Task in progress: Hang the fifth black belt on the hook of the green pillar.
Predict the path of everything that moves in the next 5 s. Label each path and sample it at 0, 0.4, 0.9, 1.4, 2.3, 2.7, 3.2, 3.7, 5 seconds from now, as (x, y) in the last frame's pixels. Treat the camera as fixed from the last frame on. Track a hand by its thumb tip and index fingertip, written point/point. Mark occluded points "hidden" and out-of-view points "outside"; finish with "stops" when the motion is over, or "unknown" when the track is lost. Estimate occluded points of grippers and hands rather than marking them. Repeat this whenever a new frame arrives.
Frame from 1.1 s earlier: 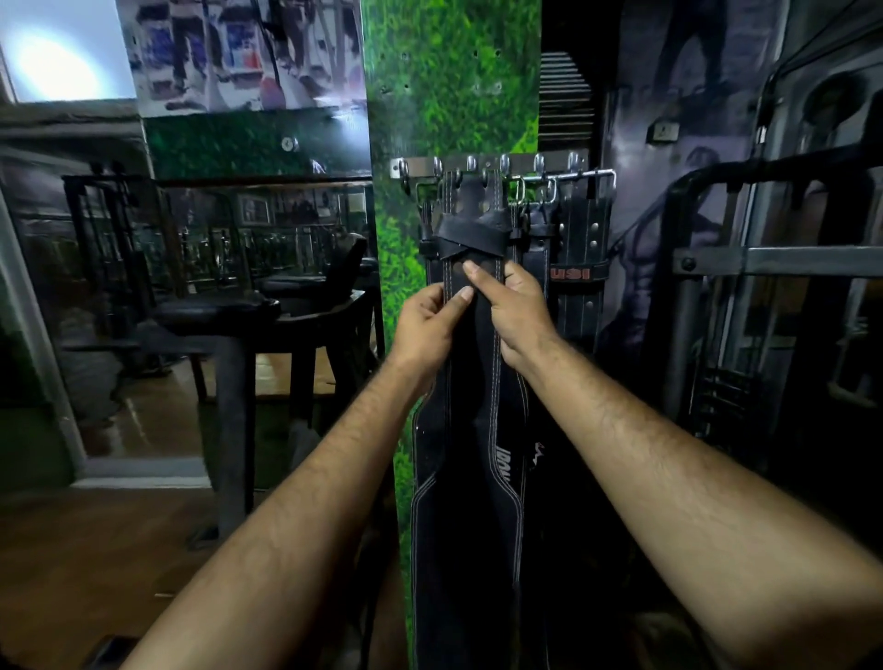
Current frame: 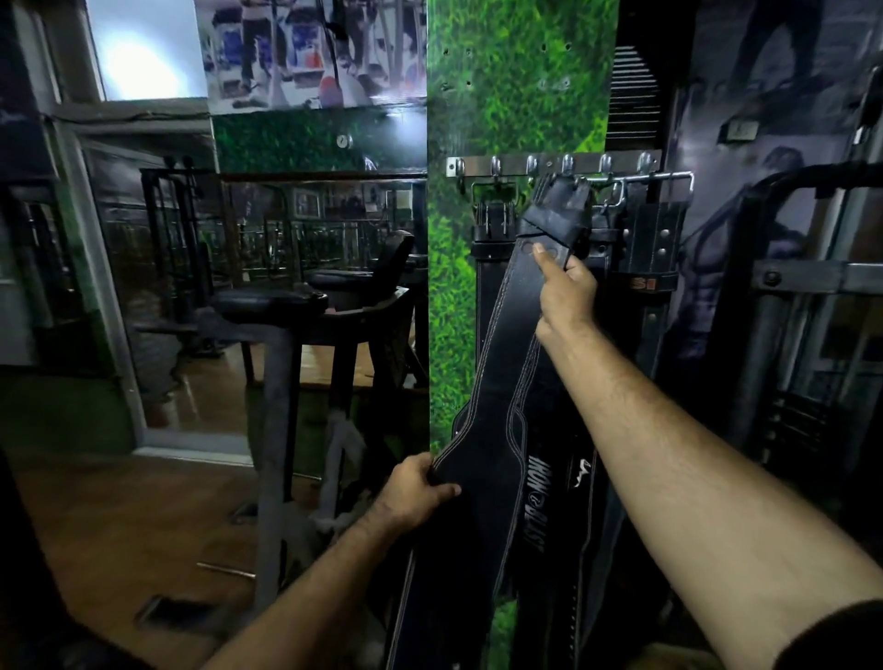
black leather weightlifting belt with white stitching: (479, 456) (489, 435) (514, 477) (504, 481) (490, 457) (473, 446) (459, 451) (447, 485) (435, 476)
left hand: (463, 488)/(456, 471) (499, 348)/(504, 357) (473, 542)/(438, 541) (503, 437)/(481, 460) (474, 289)/(459, 323) (435, 232)/(431, 270) (404, 238)/(407, 274) (446, 279)/(442, 292) (421, 319)/(425, 315)
right hand: (530, 249)/(536, 256) (496, 213)/(506, 227) (571, 257)/(577, 263) (529, 260)/(535, 262) (502, 412)/(510, 406) (492, 335)/(503, 360) (475, 447)/(492, 453) (516, 316)/(474, 363) (440, 291)/(451, 295)

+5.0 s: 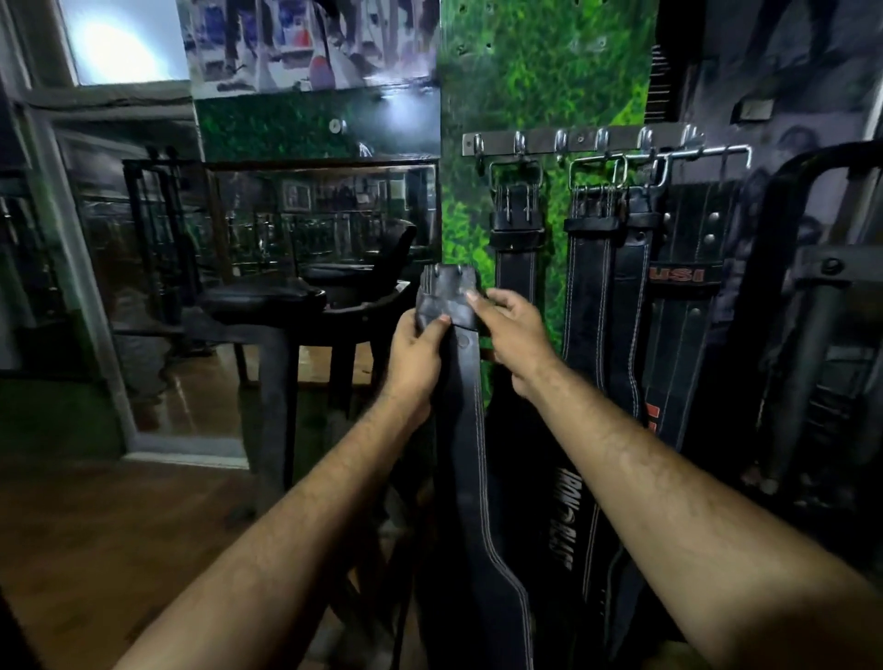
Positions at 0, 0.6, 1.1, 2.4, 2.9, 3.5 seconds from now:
black leather weightlifting belt with white stitching: (465, 504) (416, 439) (463, 385) (444, 399) (465, 412) (477, 443)
left hand: (443, 321)/(447, 316) (452, 295)/(447, 275) (442, 202)/(451, 217) (462, 281)/(460, 293) (462, 408)/(451, 421) (455, 537)/(453, 521)
right hand: (466, 288)/(476, 292) (465, 262)/(477, 293) (467, 222)/(474, 231) (465, 303)/(487, 324) (472, 467)/(479, 467) (472, 527)/(482, 523)

